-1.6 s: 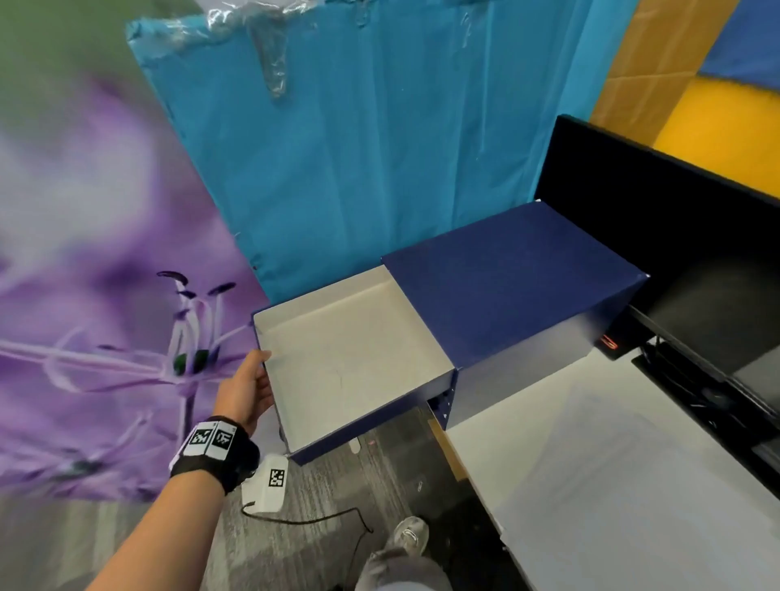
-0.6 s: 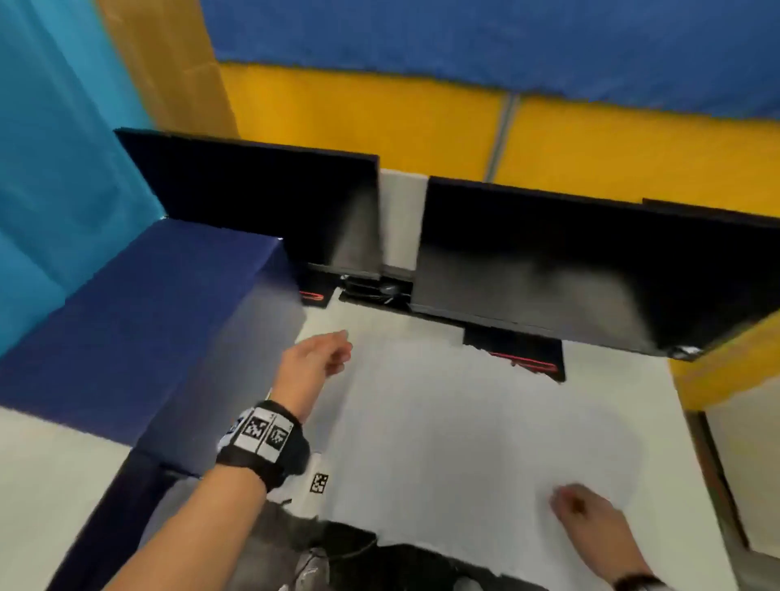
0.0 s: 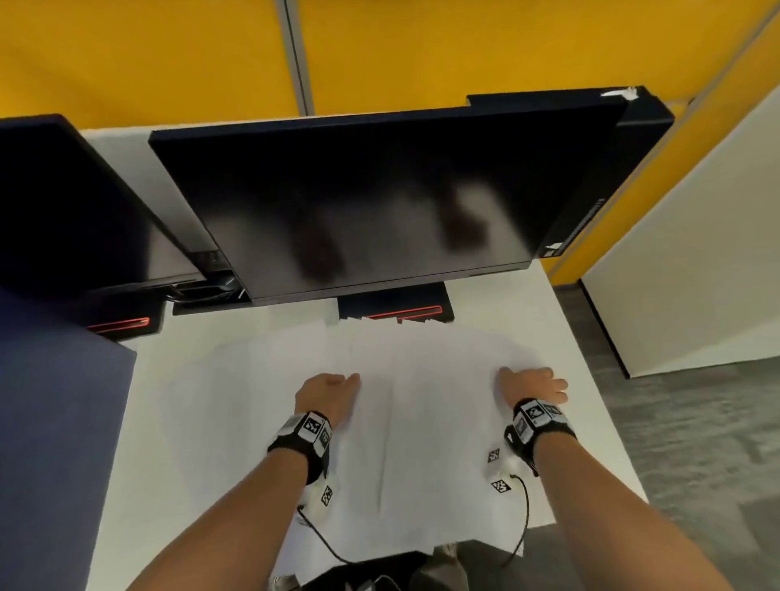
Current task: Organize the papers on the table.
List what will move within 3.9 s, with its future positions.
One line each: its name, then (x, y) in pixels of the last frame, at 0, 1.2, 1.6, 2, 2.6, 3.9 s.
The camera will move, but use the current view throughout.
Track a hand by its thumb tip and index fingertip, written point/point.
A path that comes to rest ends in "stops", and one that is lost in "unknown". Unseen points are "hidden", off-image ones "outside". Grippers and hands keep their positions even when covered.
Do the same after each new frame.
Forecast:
stack of white papers: (378, 433) (344, 448) (345, 440) (327, 448) (322, 450) (297, 456)
left hand: (356, 376)/(345, 378) (316, 415)/(290, 413) (331, 393)/(312, 384) (243, 439)/(191, 440) (300, 435)/(293, 432) (192, 450)/(155, 469)
right hand: (504, 374)/(539, 381) (456, 429)/(470, 410) (443, 372)/(461, 368) (440, 417)/(459, 413) (421, 432)/(421, 408) (406, 432)/(420, 413)

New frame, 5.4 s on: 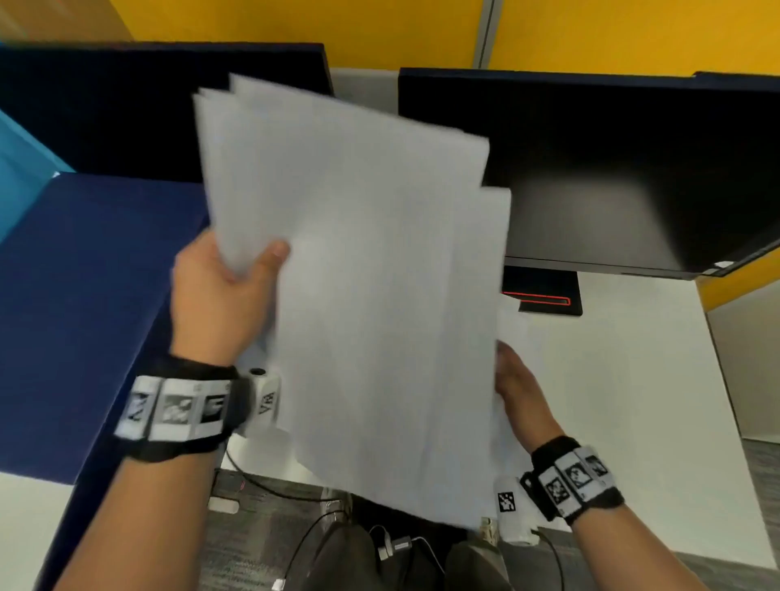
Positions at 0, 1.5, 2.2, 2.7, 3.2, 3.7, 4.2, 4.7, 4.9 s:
stack of white papers: (366, 305) (443, 414) (437, 416) (434, 426) (417, 419) (417, 409) (414, 397) stops
left hand: (282, 241)/(264, 227) (379, 345)/(351, 342) (350, 412)/(343, 420) (335, 350)/(308, 358) (315, 336)/(320, 354) (330, 342)/(336, 358) (333, 402)/(329, 427) (345, 435)/(348, 460) (326, 412)/(327, 440)
right hand: (487, 350)/(477, 339) (487, 361)/(518, 357) (517, 424)/(531, 422) (510, 367)/(534, 374) (488, 362)/(499, 362) (493, 373)/(502, 372) (477, 408)/(487, 412) (476, 438)/(483, 448) (487, 416)/(491, 436)

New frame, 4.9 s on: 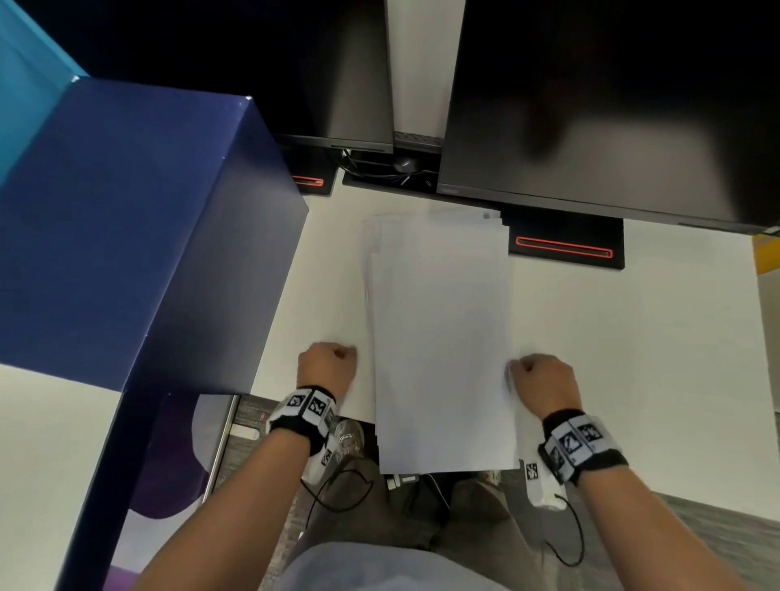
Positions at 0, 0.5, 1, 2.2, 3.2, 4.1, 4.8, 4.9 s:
stack of white papers: (441, 341) (434, 336) (419, 331) (518, 247) (522, 274) (511, 276) (529, 269) (527, 278)
left hand: (354, 348)/(355, 374) (412, 288)/(370, 292) (382, 306)/(378, 289) (452, 264)/(428, 239) (462, 179)/(439, 169) (477, 261)/(458, 227) (480, 259)/(467, 229) (488, 265)/(463, 228)
right hand: (516, 362)/(518, 382) (446, 308)/(492, 303) (451, 313)/(464, 301) (567, 282)/(590, 253) (637, 205)/(638, 213) (552, 286)/(581, 249) (568, 284)/(602, 250) (564, 289)/(593, 258)

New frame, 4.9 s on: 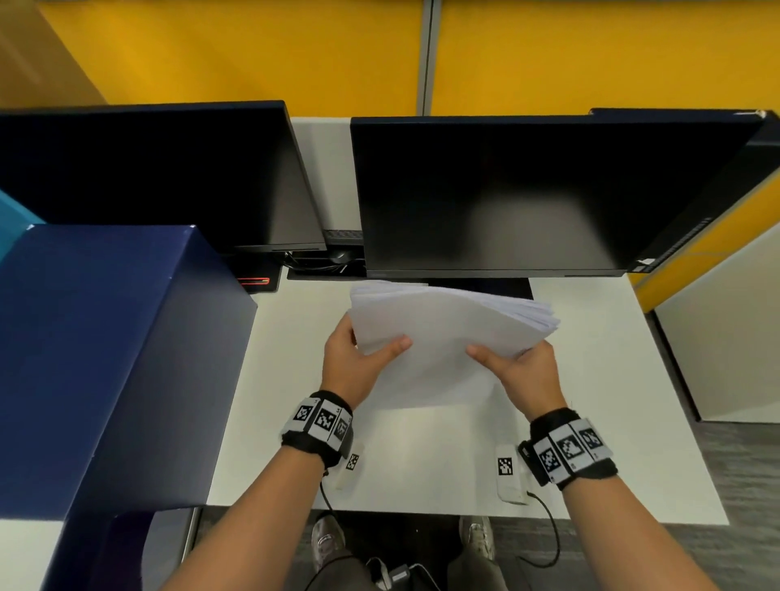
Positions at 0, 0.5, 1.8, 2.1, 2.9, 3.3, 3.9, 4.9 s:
stack of white papers: (444, 341) (448, 347) (448, 335) (462, 333) (452, 347) (458, 348) (456, 347) (450, 339)
left hand: (407, 337)/(382, 309) (385, 277)/(380, 275) (359, 341)/(346, 329) (378, 349)/(368, 320) (382, 349)/(375, 341) (383, 329)/(366, 315) (390, 357)/(375, 329) (375, 344)/(369, 335)
right hand: (471, 346)/(490, 318) (515, 288)/(514, 297) (509, 329)/(518, 315) (541, 344)/(556, 319) (517, 366)/(527, 354) (536, 351)/(552, 341) (520, 366)/(536, 341) (521, 352)/(532, 347)

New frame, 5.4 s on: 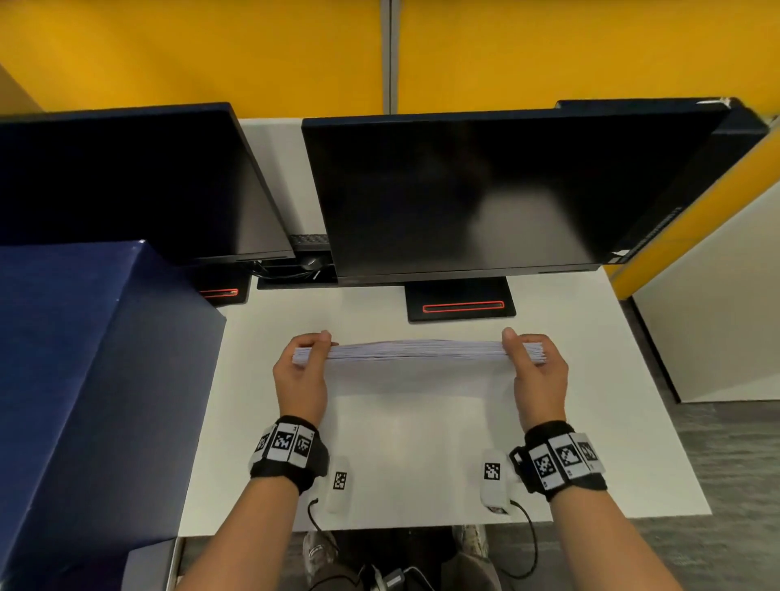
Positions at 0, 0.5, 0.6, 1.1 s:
stack of white papers: (419, 361) (418, 355) (414, 362) (425, 342)
left hand: (324, 335)/(328, 338) (405, 321)/(386, 310) (425, 328)/(408, 307) (384, 351)/(369, 327)
right hand: (511, 333)/(510, 342) (458, 361)/(460, 331) (432, 344)/(431, 329) (455, 353)/(460, 336)

